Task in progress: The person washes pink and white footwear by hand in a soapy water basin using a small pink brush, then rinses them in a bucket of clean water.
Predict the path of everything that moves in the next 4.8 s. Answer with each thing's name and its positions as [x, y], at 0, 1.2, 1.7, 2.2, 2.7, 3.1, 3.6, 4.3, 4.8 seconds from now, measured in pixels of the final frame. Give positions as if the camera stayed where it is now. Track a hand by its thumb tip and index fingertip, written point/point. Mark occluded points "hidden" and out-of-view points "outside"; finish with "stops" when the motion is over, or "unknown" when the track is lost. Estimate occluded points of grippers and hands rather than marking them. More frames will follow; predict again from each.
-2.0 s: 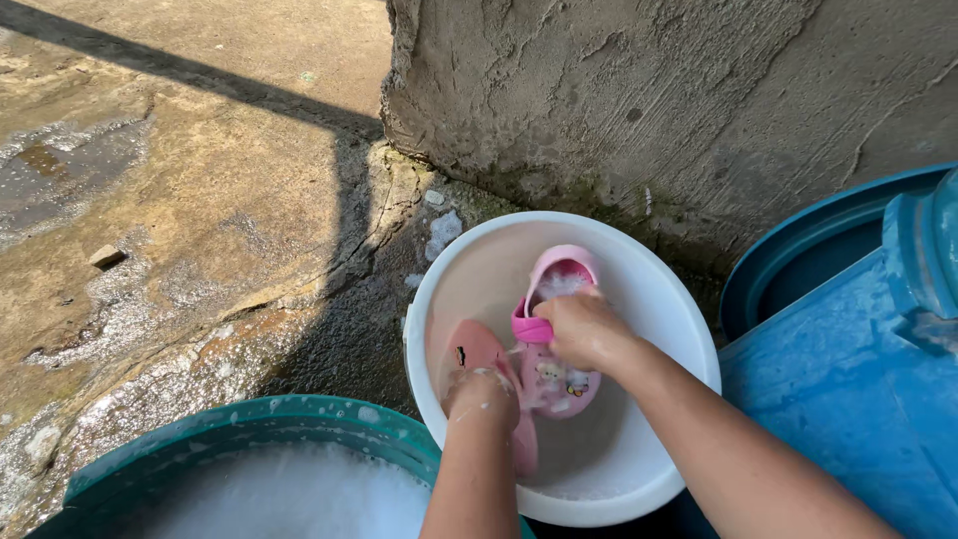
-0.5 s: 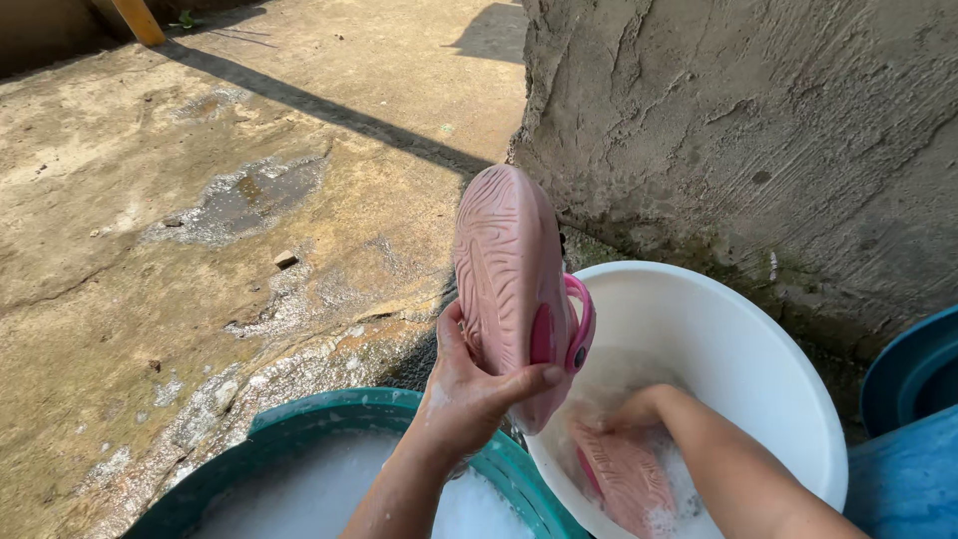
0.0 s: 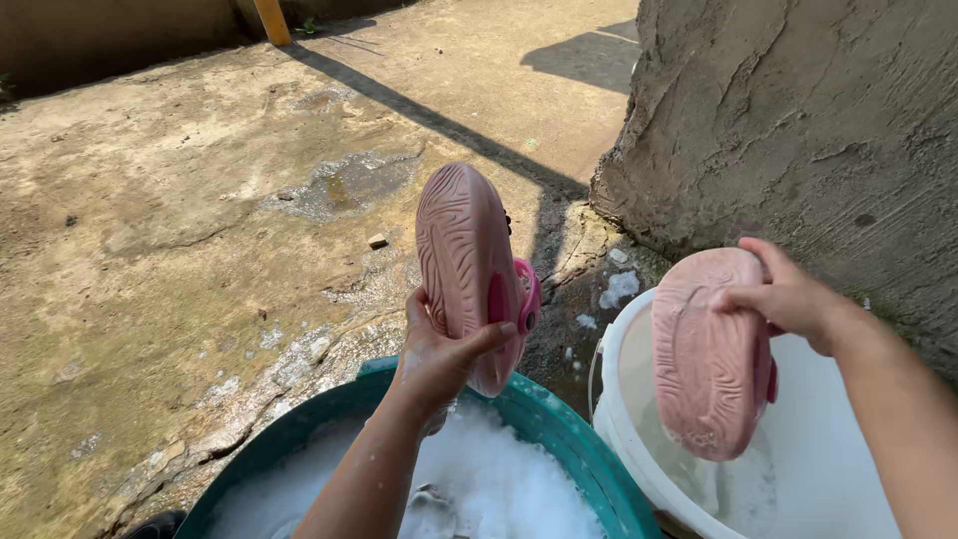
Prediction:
pink clog with charms: [472, 277] outside [50, 514] outside [11, 468] [25, 449] stops
pink clog with charms: [713, 352] [7, 537] outside [151, 433] [121, 467] [113, 465] [89, 468] [61, 390] [70, 420]
left hand: [515, 330]/[438, 285] outside/[0, 481] outside/[72, 519] outside [12, 471]/[7, 464] [106, 511]/[78, 498] [205, 501]/[195, 486] [107, 393]/[97, 395] [162, 465]/[99, 438]
right hand: [720, 303]/[748, 244] [200, 477]/[159, 449] [196, 523]/[124, 489] [255, 390]/[293, 409] [241, 429]/[266, 426] [245, 432]/[265, 431] [235, 424]/[264, 429] [175, 457]/[245, 418] [179, 457]/[250, 423]

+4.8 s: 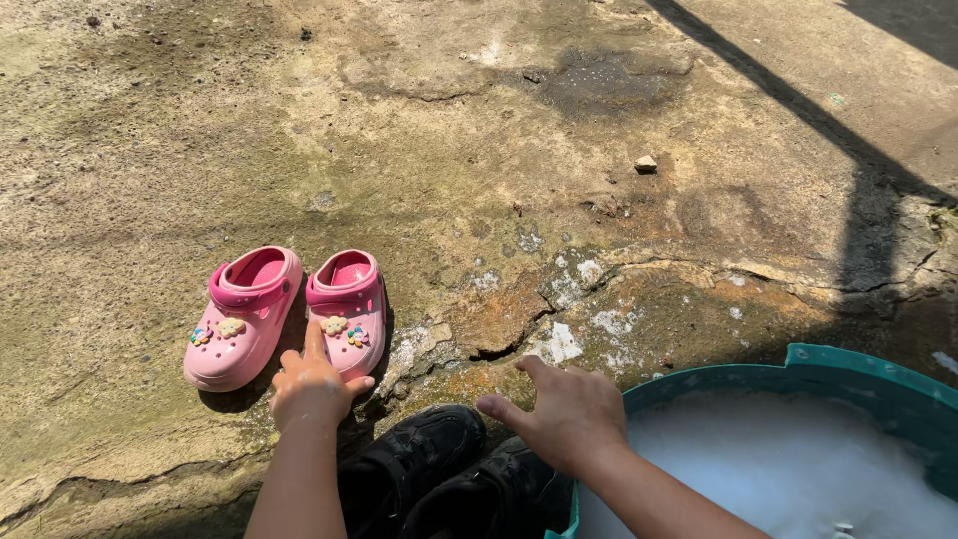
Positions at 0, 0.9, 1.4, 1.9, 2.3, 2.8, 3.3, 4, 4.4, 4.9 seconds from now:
pink clog with charms: [242, 317] [225, 307] [216, 314] stops
pink clog with charms: [347, 313] [311, 293] stops
left hand: [370, 382]/[308, 329] [265, 377]/[226, 358] [613, 460]/[620, 414] outside outside outside outside outside outside outside
right hand: [479, 403]/[528, 378] [483, 396]/[520, 374] [570, 416]/[570, 364] outside outside outside outside outside outside outside

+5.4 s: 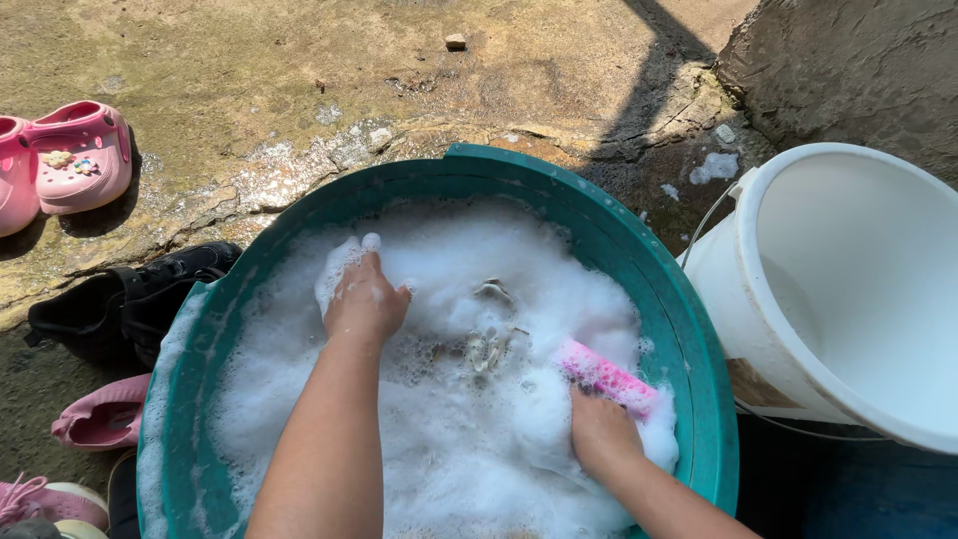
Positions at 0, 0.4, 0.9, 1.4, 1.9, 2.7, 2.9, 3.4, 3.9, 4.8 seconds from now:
small pink scrub brush: [609, 380] [607, 383] [607, 382] [605, 384] [609, 386] [608, 385] [609, 383] [611, 385] [575, 455] [552, 404]
white sneaker: hidden hidden hidden hidden [634, 308] [432, 320] [459, 347] stops
white sneaker: hidden hidden hidden hidden hidden hidden hidden [331, 436] [414, 460] [443, 443]
left hand: [411, 287]/[370, 241] [431, 346]/[375, 304] [433, 323]/[403, 312] [366, 350]/[356, 328] [386, 375]/[370, 373] [388, 364]/[382, 352] [348, 391]/[290, 369] [349, 455]/[301, 412] [353, 427]/[355, 410] [403, 402]/[404, 406]
right hand: [586, 420]/[579, 405] [582, 418]/[574, 415] [583, 416]/[575, 418] [581, 418]/[574, 421] [585, 419]/[579, 421] [586, 419]/[579, 421] [585, 419]/[579, 422] [585, 413]/[581, 422] [529, 479]/[520, 458] [506, 444]/[506, 415]

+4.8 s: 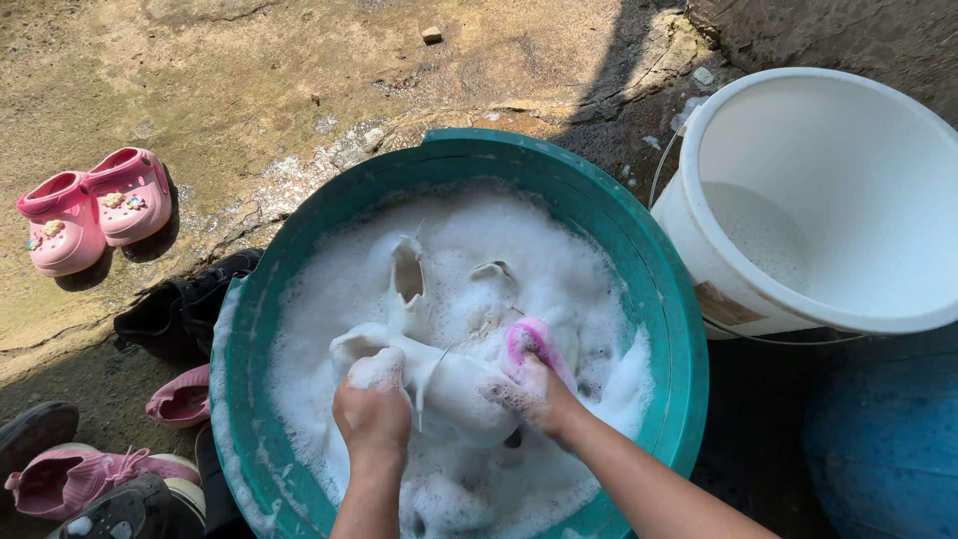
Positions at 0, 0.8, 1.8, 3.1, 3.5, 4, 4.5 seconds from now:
small pink scrub brush: [528, 347] [564, 255] [588, 293] [481, 350] [428, 383] [579, 298] [436, 363]
white sneaker: [434, 386] [454, 333] [352, 364] [344, 384] [346, 397] [334, 382] [396, 371]
left hand: [395, 357]/[399, 362] [430, 372]/[456, 358] [317, 377]/[334, 336] [381, 373]/[422, 345] [388, 373]/[445, 350] [344, 371]/[386, 337] [383, 349]/[411, 330]
right hand: [490, 383]/[494, 364] [549, 283]/[557, 270] [580, 325]/[605, 296] [457, 383]/[474, 361] [437, 400]/[457, 368] [560, 348]/[579, 327] [414, 413]/[443, 372]

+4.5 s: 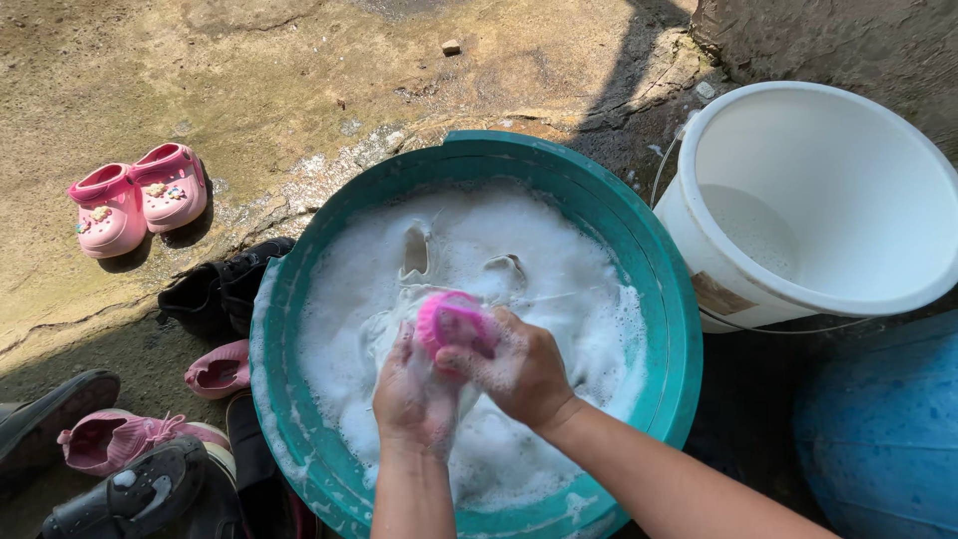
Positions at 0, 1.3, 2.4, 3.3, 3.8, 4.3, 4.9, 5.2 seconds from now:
small pink scrub brush: [457, 329] [607, 305] [561, 330] [559, 277] [582, 342] [489, 316] [465, 323] [591, 348]
white sneaker: [419, 341] [422, 310] [432, 295] [423, 299] [411, 341] [386, 356] [366, 365] [370, 353]
left hand: [408, 322]/[433, 307] [371, 314]/[409, 284] [373, 299]/[405, 263] [464, 315]/[463, 296] [462, 357]/[461, 338] [453, 368]/[452, 348] [441, 363]/[437, 342] [429, 353]/[423, 330]
right hand: [437, 369]/[462, 338] [591, 329]/[614, 308] [541, 290]/[539, 307] [543, 219]/[525, 227] [601, 340]/[604, 339] [450, 328]/[489, 312] [446, 345]/[473, 320] [582, 336]/[602, 352]

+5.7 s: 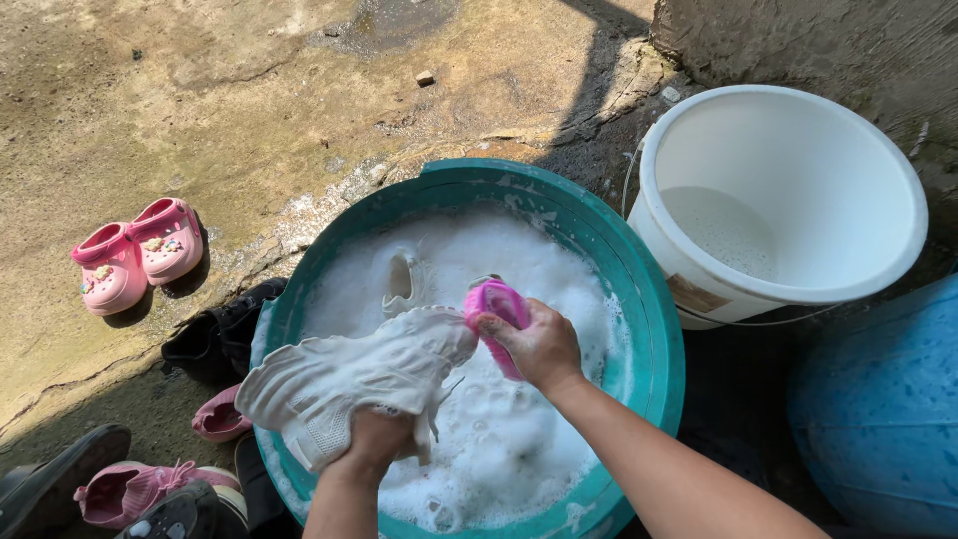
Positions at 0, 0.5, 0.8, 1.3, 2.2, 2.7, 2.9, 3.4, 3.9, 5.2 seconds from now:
small pink scrub brush: [497, 320] [445, 316] [583, 344] [462, 303] [556, 297] [414, 348] [440, 324] [479, 310] [463, 313] [477, 294]
white sneaker: [359, 382] [356, 380] [361, 374] [366, 385] [380, 373] [367, 371] [360, 385] [369, 378] [361, 375] [393, 376]
left hand: [430, 371]/[424, 348] [418, 374]/[410, 355] [404, 383]/[402, 381] [394, 353]/[410, 361] [384, 358]/[399, 360] [383, 360]/[399, 346] [402, 363]/[406, 360] [405, 368]/[414, 373] [394, 358]/[399, 361] [407, 366]/[421, 344]
right hand: [469, 315]/[482, 310] [434, 334]/[449, 309] [572, 348]/[592, 345] [427, 328]/[459, 320] [545, 310]/[573, 306] [420, 367]/[444, 357] [438, 323]/[461, 311] [452, 320]/[467, 313] [440, 325]/[457, 308] [461, 302]/[499, 300]

